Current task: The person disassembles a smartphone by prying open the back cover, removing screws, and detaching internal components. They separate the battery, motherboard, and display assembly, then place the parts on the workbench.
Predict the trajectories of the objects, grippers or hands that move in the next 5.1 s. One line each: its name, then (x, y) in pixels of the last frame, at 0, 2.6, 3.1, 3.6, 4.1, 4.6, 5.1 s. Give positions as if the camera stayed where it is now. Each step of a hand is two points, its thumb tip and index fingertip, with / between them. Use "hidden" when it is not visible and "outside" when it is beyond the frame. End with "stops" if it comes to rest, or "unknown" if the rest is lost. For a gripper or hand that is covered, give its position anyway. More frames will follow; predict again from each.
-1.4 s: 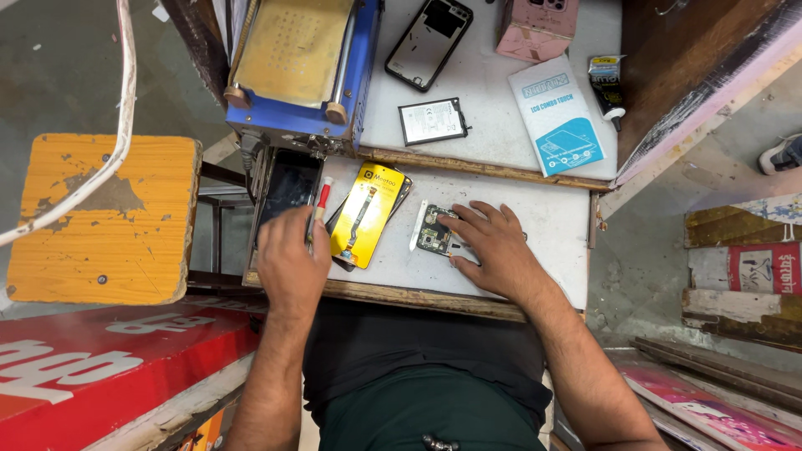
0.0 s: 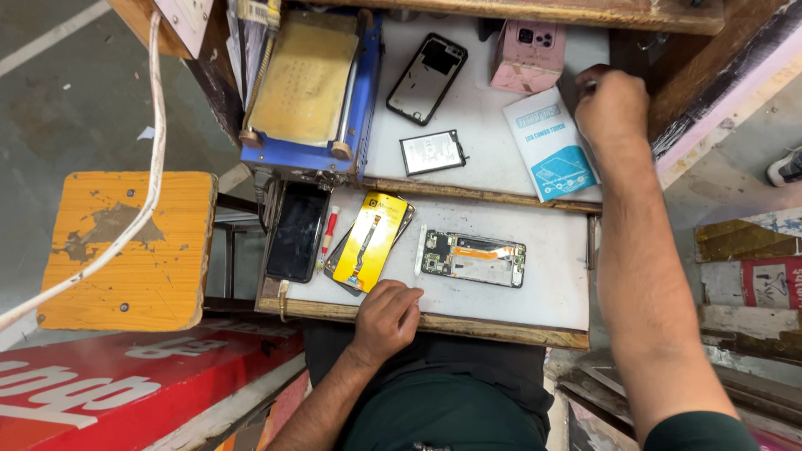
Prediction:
small clear spray bottle: hidden hidden hidden hidden (460, 44) (476, 145) (489, 224)
left hand: (412, 301)/(417, 291) (418, 300)/(424, 287) (418, 300)/(424, 286) (419, 299)/(424, 285) (417, 296)/(422, 286) (490, 262)/(488, 243) (382, 300)/(385, 288)

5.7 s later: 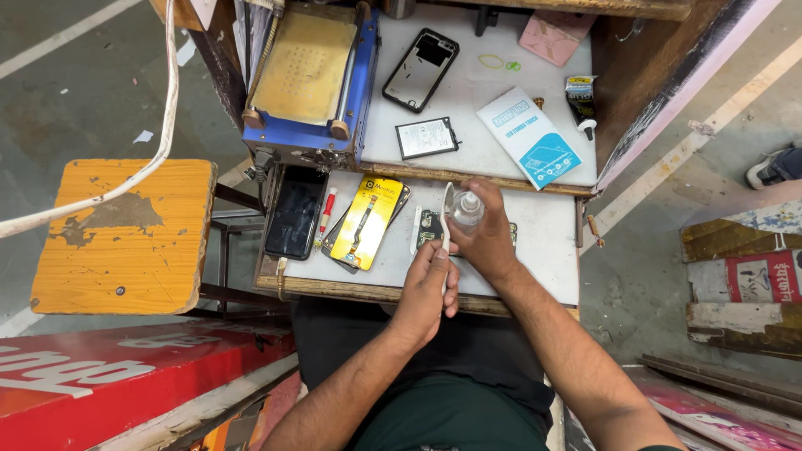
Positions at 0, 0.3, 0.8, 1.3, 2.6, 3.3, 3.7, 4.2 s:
small clear spray bottle: (467, 208) (470, 213) (470, 218) (468, 219) (464, 225) (504, 136) (468, 25) (447, 18)
white toothbrush: (445, 241) (451, 256) (453, 256) (452, 256) (447, 258) (418, 262) (400, 293) (378, 300)
left hand: (445, 253)/(456, 252) (451, 264)/(461, 261) (453, 266)/(465, 264) (453, 266)/(465, 264) (448, 266)/(459, 265) (417, 275)/(429, 272) (401, 306)/(410, 303) (370, 329)/(383, 318)
right hand: (447, 218)/(474, 186) (446, 217)/(472, 196) (447, 217)/(469, 197) (446, 218)/(462, 194) (444, 229)/(461, 202) (486, 123)/(528, 83) outside (462, 9)/outside

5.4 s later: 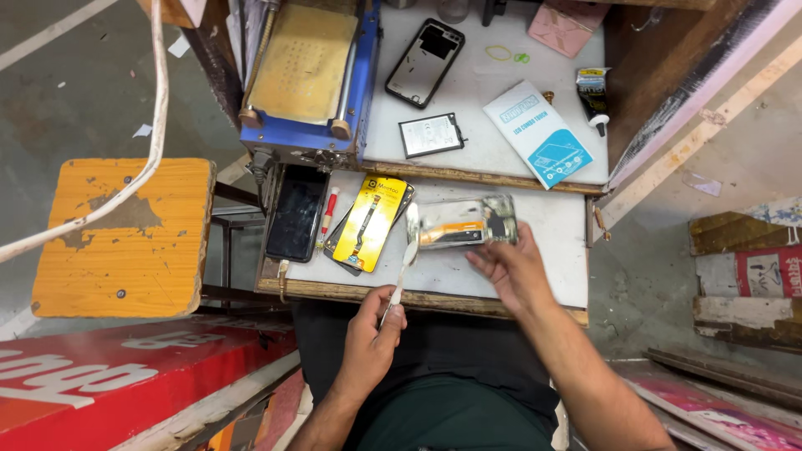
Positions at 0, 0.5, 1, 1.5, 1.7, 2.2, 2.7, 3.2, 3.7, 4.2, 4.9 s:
opened phone chassis with orange flex cable: (466, 223) (458, 235) (441, 236) stops
white toothbrush: (401, 278) (428, 270) (448, 264) (450, 270) (453, 272) (454, 270) (453, 263) (455, 257) (449, 269) (447, 270) (453, 264)
left hand: (400, 308)/(403, 294) (425, 284)/(424, 259) (437, 297)/(440, 264) (442, 310)/(443, 271) (446, 307)/(446, 268) (445, 304)/(446, 266) (442, 302)/(444, 265) stops
right hand: (490, 242)/(498, 221) (493, 293)/(515, 248) (472, 280)/(485, 228) stops

